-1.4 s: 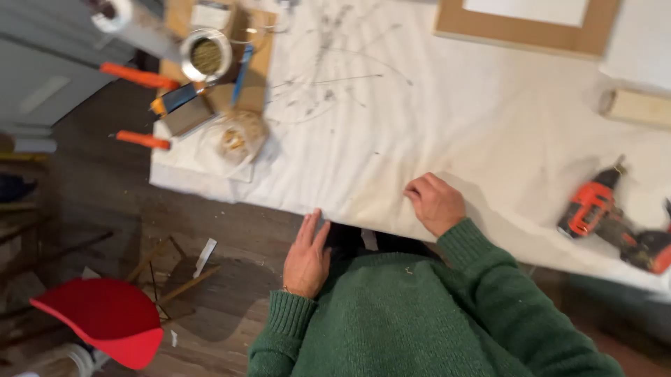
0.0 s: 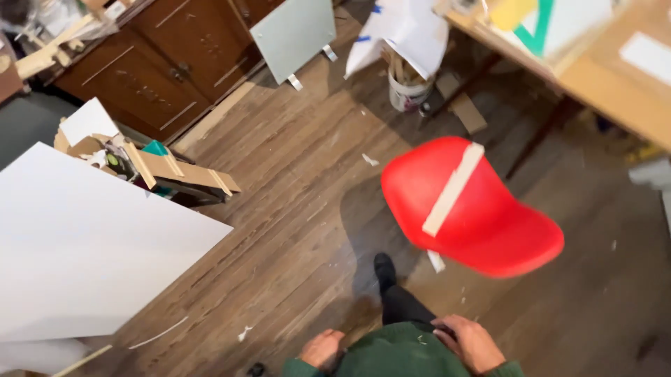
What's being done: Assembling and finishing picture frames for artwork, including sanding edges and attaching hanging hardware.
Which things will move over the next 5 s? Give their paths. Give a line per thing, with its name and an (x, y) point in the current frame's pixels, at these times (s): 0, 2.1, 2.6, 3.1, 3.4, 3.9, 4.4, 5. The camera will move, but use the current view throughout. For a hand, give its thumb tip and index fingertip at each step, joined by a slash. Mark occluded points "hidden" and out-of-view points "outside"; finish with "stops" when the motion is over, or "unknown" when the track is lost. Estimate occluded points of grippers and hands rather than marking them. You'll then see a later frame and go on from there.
right hand: (438, 335)/(435, 323) outside outside outside outside outside outside outside

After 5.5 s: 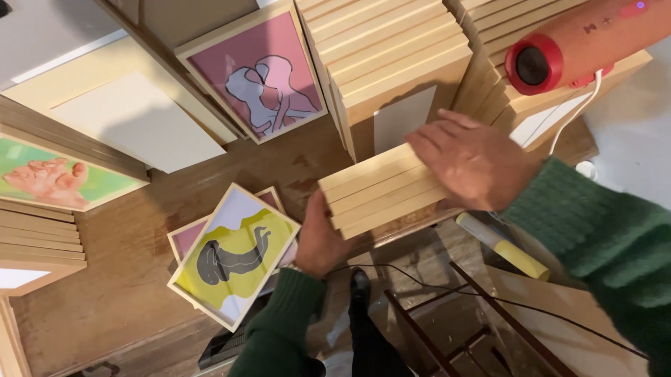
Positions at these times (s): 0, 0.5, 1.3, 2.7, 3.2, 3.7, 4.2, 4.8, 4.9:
stack of wooden picture frames: (388, 190) (386, 195) (408, 203) (243, 354) outside outside outside outside outside
left hand: (366, 226)/(333, 183) (359, 234)/(336, 196) (351, 235)/(326, 189) outside outside outside outside outside outside
right hand: (445, 159)/(414, 126) (516, 166)/(459, 138) (452, 194)/(436, 159) (252, 331)/(260, 325) outside outside outside outside outside

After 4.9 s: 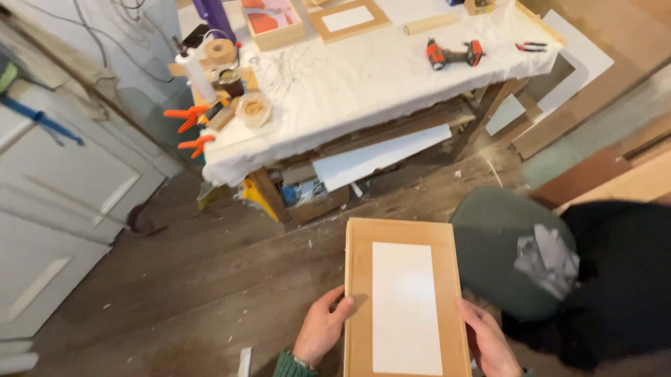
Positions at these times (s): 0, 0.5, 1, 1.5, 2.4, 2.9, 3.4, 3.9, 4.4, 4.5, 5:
stack of wooden picture frames: (406, 304) (409, 152) (415, 73) (432, 21) (412, 9) (411, 9) (415, 18) stops
wooden frame with pink figure artwork and brown paper backing: hidden hidden hidden hidden hidden hidden outside (402, 14) (384, 80) (387, 82) (391, 84)
left hand: (351, 304)/(350, 292) (367, 129)/(373, 135) (377, 43)/(381, 57) outside/(405, 13) outside/(391, 11) outside/(386, 14) outside (373, 30)/(374, 36) (356, 93)/(354, 96) (359, 96)/(357, 97) (357, 100)/(360, 83)
right hand: (463, 306)/(444, 305) (452, 128)/(439, 137) (449, 51)/(439, 62) outside/(449, 13) outside/(431, 1) outside outside (433, 29)/(432, 31) (412, 97)/(412, 97) (415, 100)/(416, 100) (479, 204)/(479, 206)

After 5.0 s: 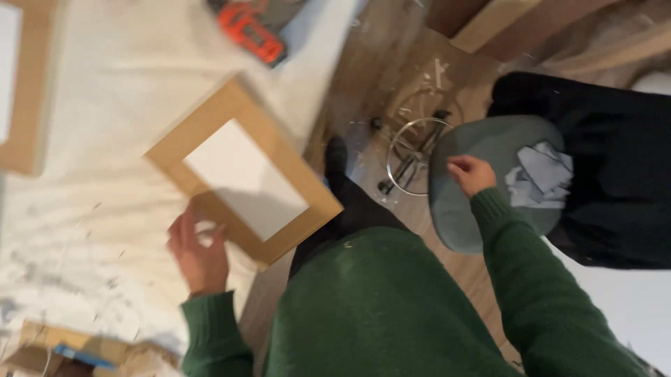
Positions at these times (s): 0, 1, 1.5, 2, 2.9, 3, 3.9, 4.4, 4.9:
pale wooden sanding block: outside outside outside (343, 47) (332, 160) (314, 176) (356, 198) (342, 181) (361, 198)
left hand: (224, 229)/(192, 203) (225, 223)/(190, 200) (233, 215)/(195, 191) (224, 217)/(186, 192) (253, 199)/(219, 171) (252, 200)/(219, 171) (250, 202)/(217, 172) stops
right hand: (452, 167)/(451, 162) outside unknown

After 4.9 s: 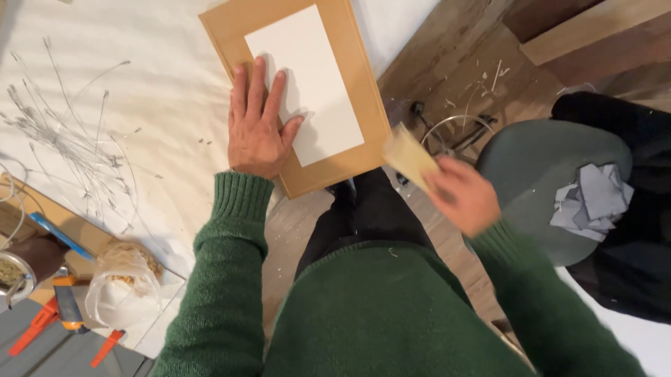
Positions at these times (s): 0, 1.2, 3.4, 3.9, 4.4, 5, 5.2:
wooden frame with pink figure artwork and brown paper backing: (304, 85) (311, 91) (305, 115) (292, 112) (299, 106) stops
pale wooden sanding block: (417, 164) (409, 159) hidden (391, 151) (390, 145) (406, 174) (431, 197)
left hand: (301, 122)/(281, 74) (303, 121)/(285, 75) (326, 202)/(333, 194) (308, 133)/(284, 82) (315, 120)/(290, 73) stops
right hand: (439, 193)/(432, 175) (412, 171)/(415, 146) unknown

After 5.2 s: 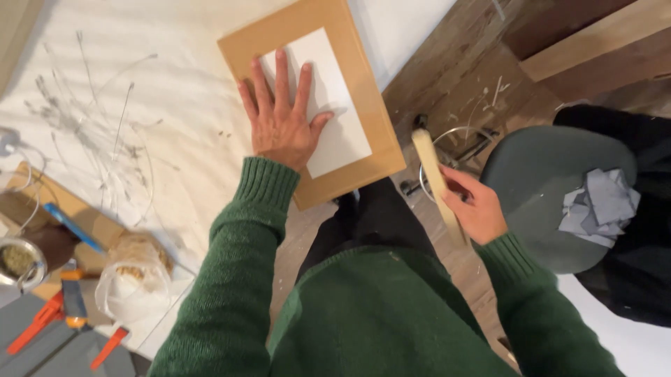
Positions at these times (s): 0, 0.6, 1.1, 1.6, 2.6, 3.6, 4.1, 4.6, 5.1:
wooden frame with pink figure artwork and brown paper backing: (313, 103) (311, 104) (312, 105) (314, 106) (316, 101) (334, 106) outside (291, 23) (271, 9)
pale wooden sanding block: (440, 188) (412, 173) (417, 178) (560, 249) (554, 250) hidden hidden hidden hidden
left hand: (329, 114)/(302, 65) (330, 113)/(301, 66) (330, 115)/(303, 68) (330, 114)/(303, 67) (323, 106)/(303, 62) (282, 153)/(276, 141) (269, 136)/(252, 111) (260, 117)/(245, 98) (201, 89)/(179, 56)
right hand: (440, 193)/(440, 168) (415, 180)/(415, 152) (425, 208)/(426, 179) (551, 241)/(565, 230) (377, 179)/(367, 179) (394, 84)/(390, 69) outside outside outside

